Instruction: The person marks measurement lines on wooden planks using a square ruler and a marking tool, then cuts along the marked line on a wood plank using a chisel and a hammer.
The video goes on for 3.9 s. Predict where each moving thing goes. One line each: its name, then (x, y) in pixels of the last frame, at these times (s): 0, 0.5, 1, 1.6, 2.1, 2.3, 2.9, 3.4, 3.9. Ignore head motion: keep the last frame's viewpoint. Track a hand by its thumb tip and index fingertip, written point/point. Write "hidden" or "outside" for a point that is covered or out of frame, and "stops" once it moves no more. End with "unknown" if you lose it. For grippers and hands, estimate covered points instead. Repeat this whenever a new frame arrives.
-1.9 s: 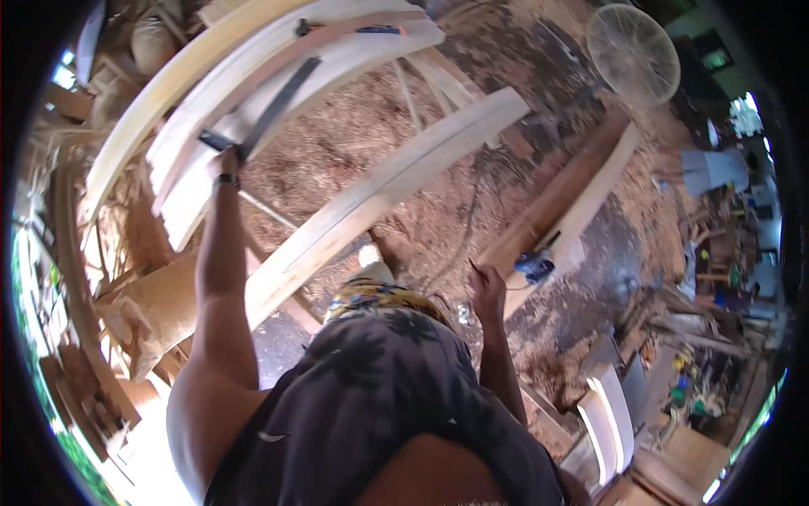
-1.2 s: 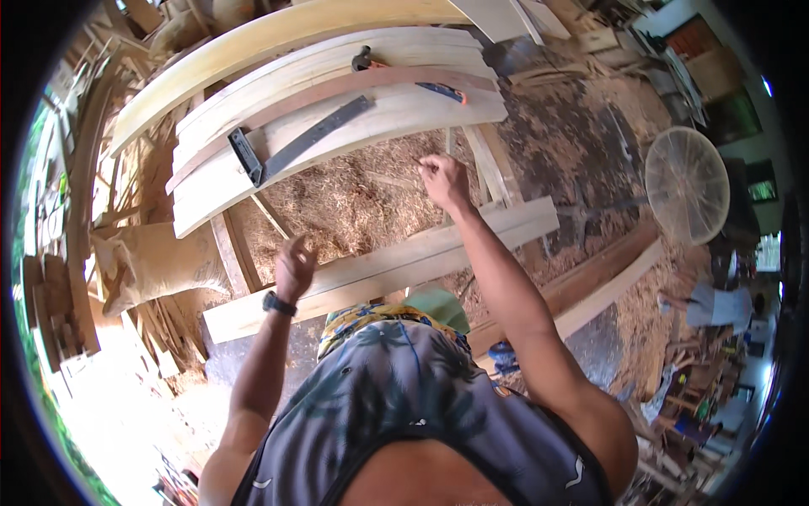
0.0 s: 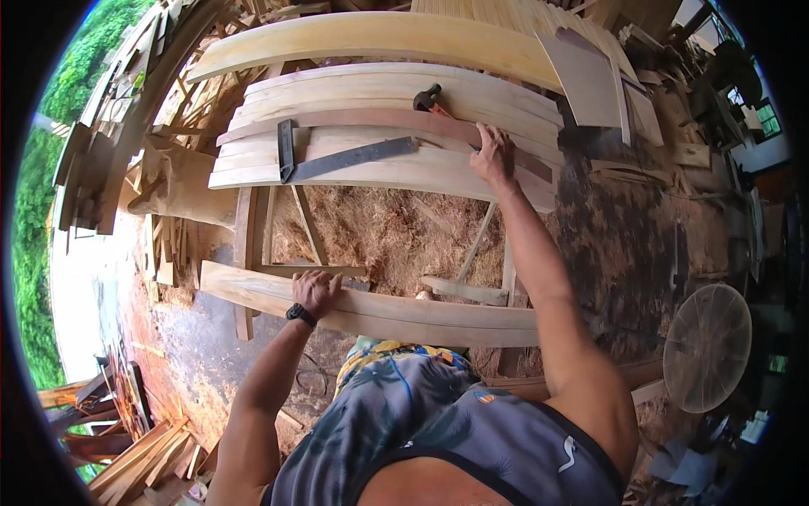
thin curved brown wooden strip: (379, 116) (366, 90) (357, 87) stops
blue-handled chisel: hidden (354, 117) (354, 117) (346, 123) (519, 284) (544, 403) (314, 286) (244, 348) (246, 330)
left hand: (339, 275)/(331, 281) (339, 273)/(332, 278) (341, 280)/(333, 282) (341, 285)/(333, 287) (337, 271)/(332, 274) (365, 278)/(360, 271) (332, 280)/(336, 278) (258, 341)/(260, 345) (260, 324)/(262, 329)
right hand: (477, 143)/(480, 120) (479, 92)/(472, 76) (475, 80)/(470, 65) (367, 125)/(366, 114) (507, 292)/(517, 282) (531, 393)/(543, 390) (409, 256)/(410, 246) (436, 129)/(439, 122) (442, 125)/(452, 115)

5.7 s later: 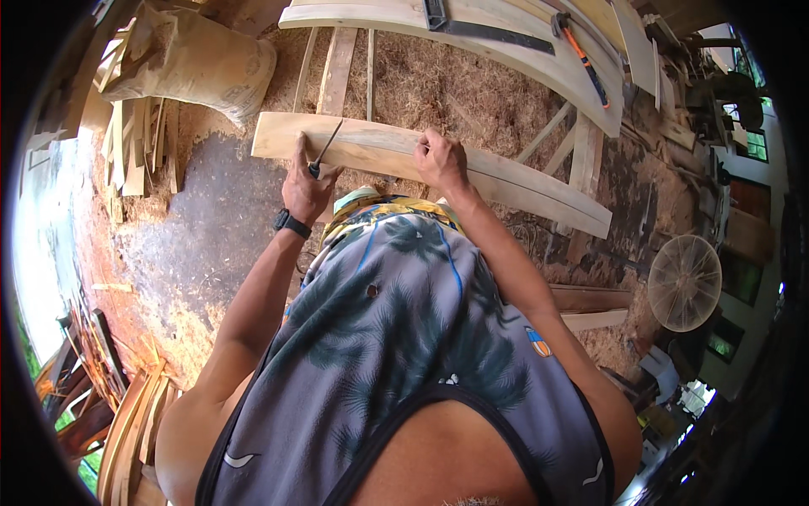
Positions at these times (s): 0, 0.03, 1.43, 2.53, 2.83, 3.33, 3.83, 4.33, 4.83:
thin pencil: (423, 144) (423, 144) (425, 164) (420, 173) (471, 170) (528, 103) (507, 20) (534, 12) hidden
blue-handled chisel: (316, 164) (316, 164) hidden (312, 164) (289, 144) (274, 182) (300, 240) (302, 243) (450, 30)
right hand: (421, 140)/(424, 141) (421, 140)/(424, 141) (420, 156)/(424, 157) (415, 169)/(418, 169) (471, 170)/(470, 162) (523, 101)/(522, 98) (505, 20)/(498, 19) (483, 19)/(479, 9) (386, 104)/(372, 44)

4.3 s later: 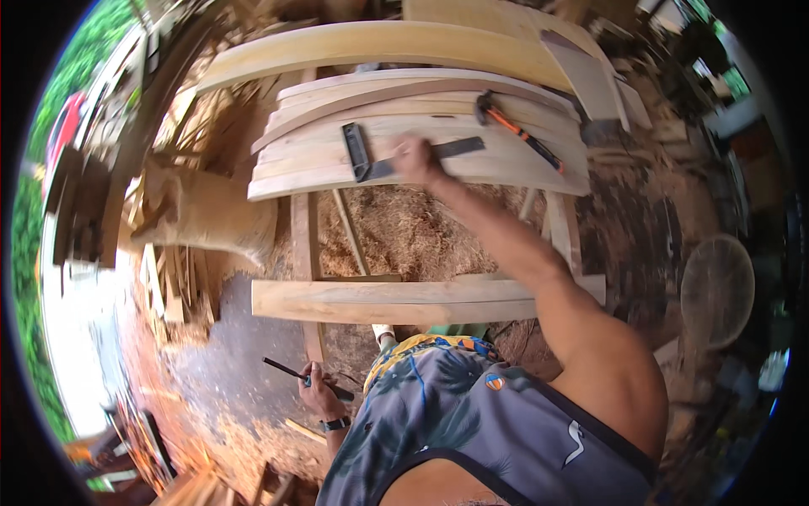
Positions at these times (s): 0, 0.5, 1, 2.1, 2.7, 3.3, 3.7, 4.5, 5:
blue-handled chisel: (306, 378) (349, 197) hidden (554, 346) (575, 312) (578, 321) (594, 320) (606, 338) (620, 333)
pale curved plank with marked line: (423, 301) (423, 301) (423, 301) (423, 301) (423, 301) (498, 279) (503, 277) (486, 291) (471, 295)
left hand: (313, 358)/(314, 359) (440, 364)/(437, 365) (469, 468)/(462, 464) (527, 408)/(522, 411) (549, 288)/(560, 252) (518, 284)/(521, 276) (512, 291)/(517, 274) (519, 310)/(523, 270) (511, 309)/(508, 283)
right hand: (399, 149)/(392, 141) (260, 335)/(239, 304) (357, 350)/(343, 309) (592, 350)/(609, 321) (558, 344)/(563, 336) (558, 349)/(567, 343) (579, 348)/(586, 341) (602, 352)/(602, 355) (623, 348)/(625, 336)

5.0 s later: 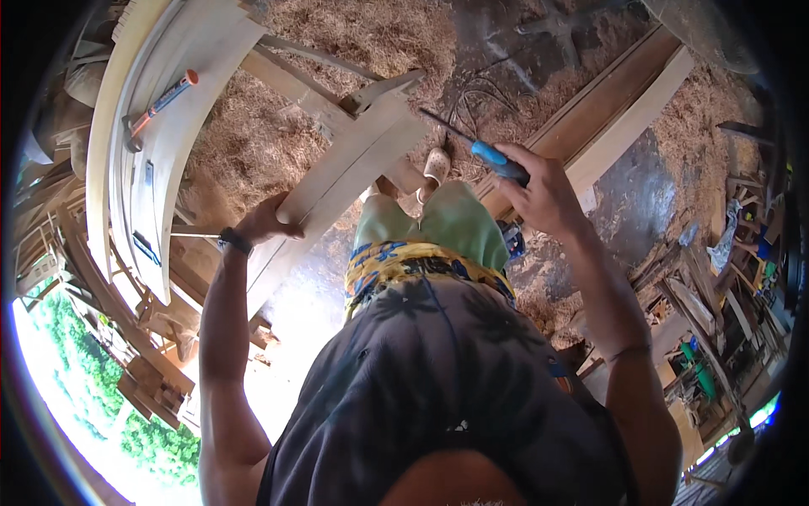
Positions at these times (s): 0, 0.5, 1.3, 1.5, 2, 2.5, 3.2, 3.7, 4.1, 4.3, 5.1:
blue-handled chisel: (478, 148) (446, 148) (405, 136) (406, 133) (411, 125) (414, 119) (412, 131) (445, 136) (354, 174) (300, 191) (239, 196)
pale curved plank with marked line: (310, 210) (309, 213) (321, 217) (310, 226) (318, 213) (324, 210) (323, 227) (329, 221) (314, 226) stops
left hand: (301, 234)/(299, 194) (305, 230)/(303, 200) (324, 232)/(317, 205) (320, 229)/(320, 209) (322, 224)/(325, 202) (321, 223)/(321, 202) (325, 235)/(323, 207) (329, 229)/(327, 201) (339, 199)/(313, 146) (306, 196)/(295, 181) (249, 194)/(237, 194)
right hand: (499, 173)/(498, 144) (474, 169)/(457, 139) (426, 159)/(425, 137) (412, 172)/(419, 168) (425, 158)/(430, 149) (430, 152)/(436, 147) (448, 145)/(420, 129) (467, 161)/(452, 133) (364, 192)/(363, 161) (290, 177)/(290, 154) (218, 9)/(228, 2)

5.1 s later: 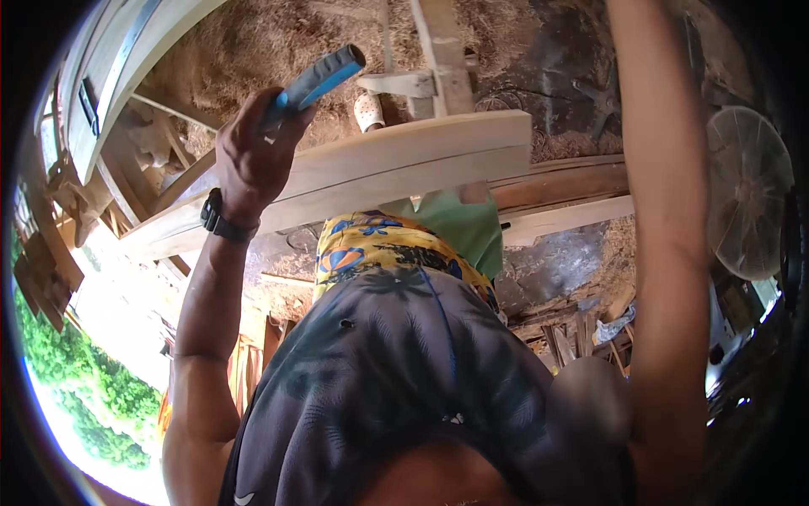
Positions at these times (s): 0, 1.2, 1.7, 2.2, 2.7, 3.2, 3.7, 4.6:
blue-handled chisel: (288, 101) (552, 161) (558, 160) (561, 159) (563, 158) (568, 152) (563, 152) (558, 144)
orange and black claw hammer: hidden (580, 231) (590, 222) (597, 222) (602, 221) (591, 212) (603, 216) (593, 210)
left hand: (308, 108)/(287, 96) (557, 174)/(557, 157) (566, 172)/(568, 154) (571, 168)/(572, 151) (574, 168)/(573, 149) (579, 161)/(576, 144) (573, 157)/(572, 141) (571, 153)/(563, 134)
right hand: outside (563, 224)/(563, 236) (572, 216)/(571, 229) (578, 215)/(578, 226) (582, 212)/(582, 221) (575, 205)/(573, 208) stops

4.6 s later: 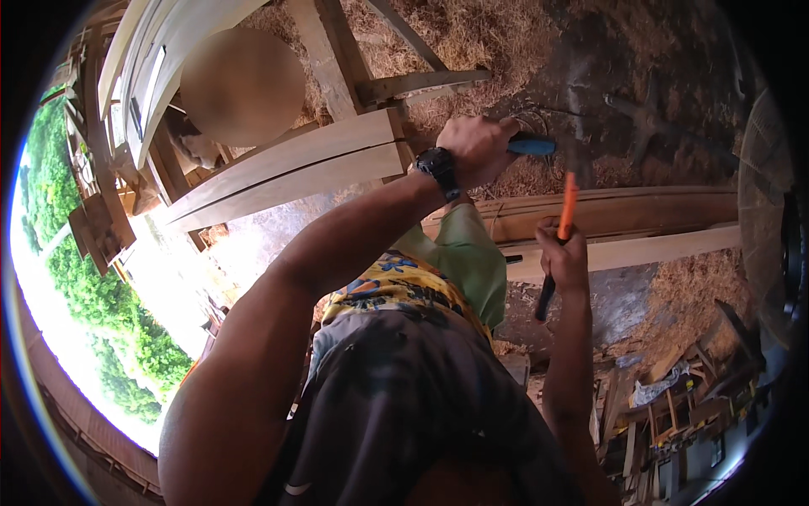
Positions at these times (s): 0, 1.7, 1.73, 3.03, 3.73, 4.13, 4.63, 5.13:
blue-handled chisel: (502, 144) (467, 170) (469, 165) (481, 144) (471, 171) (493, 147) (504, 138) (492, 133)
orange and black claw hammer: (564, 230) (538, 197) (541, 192) (555, 156) (537, 199) (563, 172) (550, 221) (568, 218)
left hand: (520, 153)/(511, 132) (395, 166)/(380, 102) (395, 166)/(380, 101) (391, 167)/(380, 100) (394, 166)/(384, 101) (512, 163)/(512, 132) (514, 143)/(507, 122) (502, 142)/(493, 119)
right hand: (540, 226)/(543, 229) (511, 184)/(513, 178) (513, 177)/(515, 171) (527, 139)/(530, 135) (514, 180)/(516, 174) (546, 154)/(544, 135) (545, 201)/(547, 200) (534, 204)/(538, 205)

